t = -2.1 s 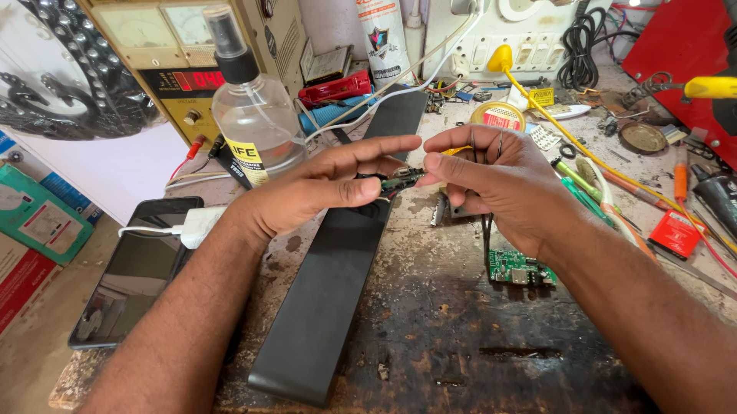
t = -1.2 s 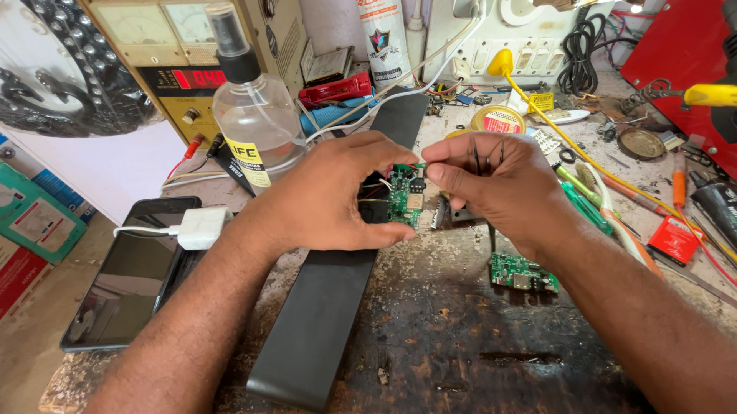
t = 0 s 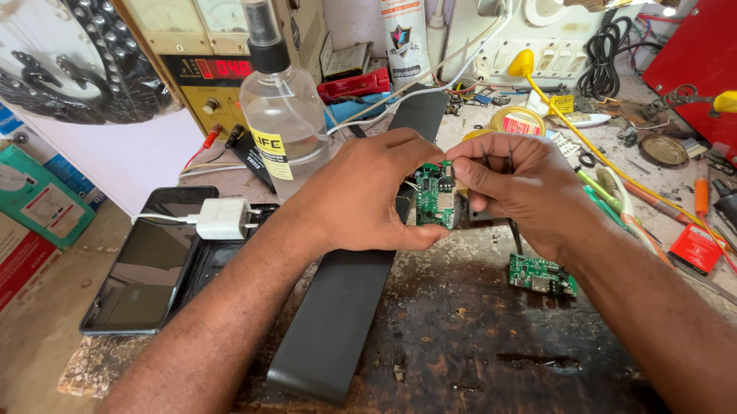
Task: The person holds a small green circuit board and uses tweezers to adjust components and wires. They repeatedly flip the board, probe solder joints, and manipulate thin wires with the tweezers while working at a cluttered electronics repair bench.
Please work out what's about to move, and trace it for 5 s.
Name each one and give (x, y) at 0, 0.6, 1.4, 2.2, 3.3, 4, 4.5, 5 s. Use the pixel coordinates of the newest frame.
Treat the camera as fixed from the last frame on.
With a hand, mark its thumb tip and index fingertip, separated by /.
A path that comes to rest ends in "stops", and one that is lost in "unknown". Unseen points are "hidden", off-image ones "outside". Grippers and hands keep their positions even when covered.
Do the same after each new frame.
black tweezers: (510, 195) (517, 192) (519, 196) (526, 202) (532, 208) (526, 208) (524, 201) (532, 197)
right hand: (461, 168)/(451, 161) (464, 178)/(454, 163) (457, 168)/(448, 162) (463, 171)/(456, 162) (462, 175)/(454, 166) (469, 167)/(463, 165) (462, 177)/(458, 171) (475, 159)/(457, 160)

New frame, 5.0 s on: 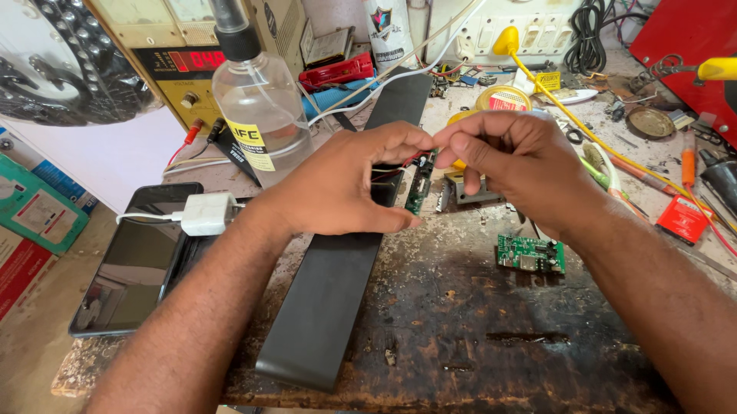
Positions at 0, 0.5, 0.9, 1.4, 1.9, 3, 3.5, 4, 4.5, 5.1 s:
small green circuit board with wires: (420, 182) (388, 156) (373, 143) (347, 180) (357, 193) (415, 172) (404, 145) (413, 167) (412, 166) (399, 156)
black tweezers: (515, 178) (511, 171) (484, 167) (455, 177) (423, 188) (486, 157) (484, 154) (485, 151) (482, 147) (464, 137)
left hand: (410, 226)/(430, 141) (368, 184)/(416, 128) (353, 148)/(407, 130) (342, 100)/(404, 123) (357, 90)/(411, 123) (416, 211)/(420, 97) (394, 172)/(409, 93) (415, 213)/(418, 89) (414, 204)/(412, 92) (396, 196)/(415, 107)
right hand: (456, 142)/(439, 145) (498, 106)/(481, 101) (471, 121)/(446, 133) (445, 151)/(430, 153) (378, 202)/(366, 177) (436, 140)/(431, 141) (443, 134)/(426, 124) (438, 142)/(438, 136) (450, 145)/(442, 144) (450, 147)/(444, 119)

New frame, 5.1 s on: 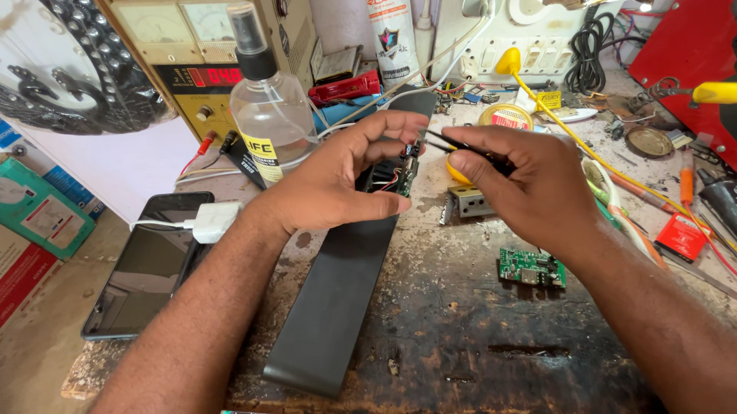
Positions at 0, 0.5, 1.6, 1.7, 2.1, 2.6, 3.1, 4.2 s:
small green circuit board with wires: (409, 169) (409, 172) (409, 176) (409, 178) (405, 161) (399, 142) (396, 136) (417, 179)
black tweezers: (472, 153) (469, 159) (458, 160) (458, 163) (460, 149) (479, 140) (477, 145) (479, 163)
left hand: (405, 208)/(425, 123) (401, 211)/(423, 134) (403, 214)/(422, 143) (403, 216)/(424, 147) (395, 199)/(427, 129) (385, 142)/(420, 110) (366, 110)/(418, 113) (406, 214)/(434, 116)
right hand: (458, 162)/(453, 135) (460, 162)/(454, 146) (460, 162)/(456, 154) (461, 167)/(457, 160) (459, 155)/(453, 142) (469, 148)/(469, 125) (463, 149)/(459, 126) (450, 170)/(441, 150)

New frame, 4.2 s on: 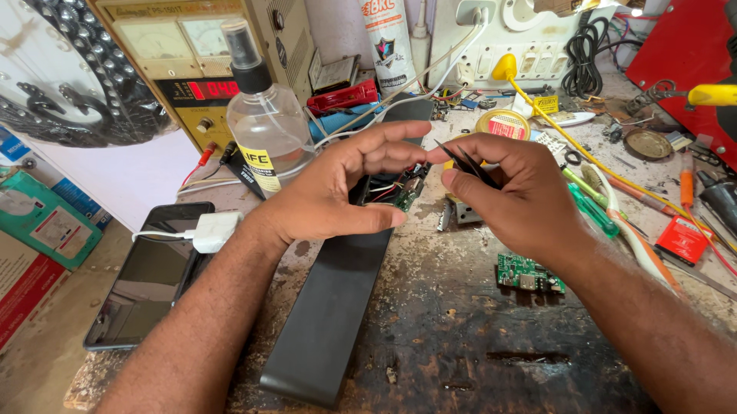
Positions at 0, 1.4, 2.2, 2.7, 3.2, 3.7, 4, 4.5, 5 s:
left hand: (400, 223)/(426, 126) (385, 213)/(427, 140) (402, 222)/(434, 155) (386, 175)/(425, 138) (387, 182)/(425, 147) (395, 189)/(432, 153) stops
right hand: (444, 178)/(434, 158) (439, 180)/(439, 169) (439, 181)/(440, 173) (438, 181)/(433, 166) (441, 177)/(433, 170) (438, 176)/(435, 176) (438, 175)/(433, 177) (438, 174)/(432, 179) (440, 172)/(434, 183)

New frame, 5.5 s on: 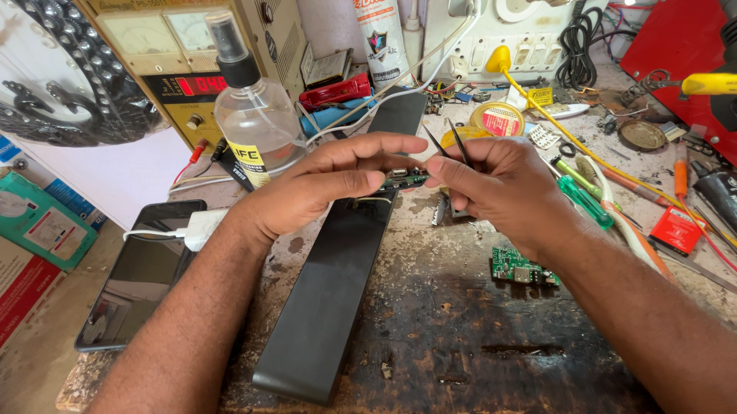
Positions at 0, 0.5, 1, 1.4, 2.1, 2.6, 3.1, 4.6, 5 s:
small green circuit board with wires: (403, 179) (399, 169) (397, 165) (400, 167) (402, 158) (399, 153) stops
black tweezers: (459, 164) (463, 168) (465, 168) (464, 170) (465, 174) (458, 176) (476, 167) (462, 172) (464, 172)
left hand: (384, 177)/(421, 143) (377, 142)/(420, 142) (382, 133)/(392, 141) (386, 139)/(395, 141) (417, 225)/(393, 111) (398, 196)/(389, 117) (398, 187)/(387, 114) stops
right hand: (435, 167)/(428, 179) (436, 159)/(428, 176) (436, 178)/(429, 162) (431, 181)/(427, 165) (436, 177)/(429, 164) (425, 184)/(421, 174) (447, 179)/(442, 152) (439, 180)/(430, 162) (438, 181)/(432, 162)

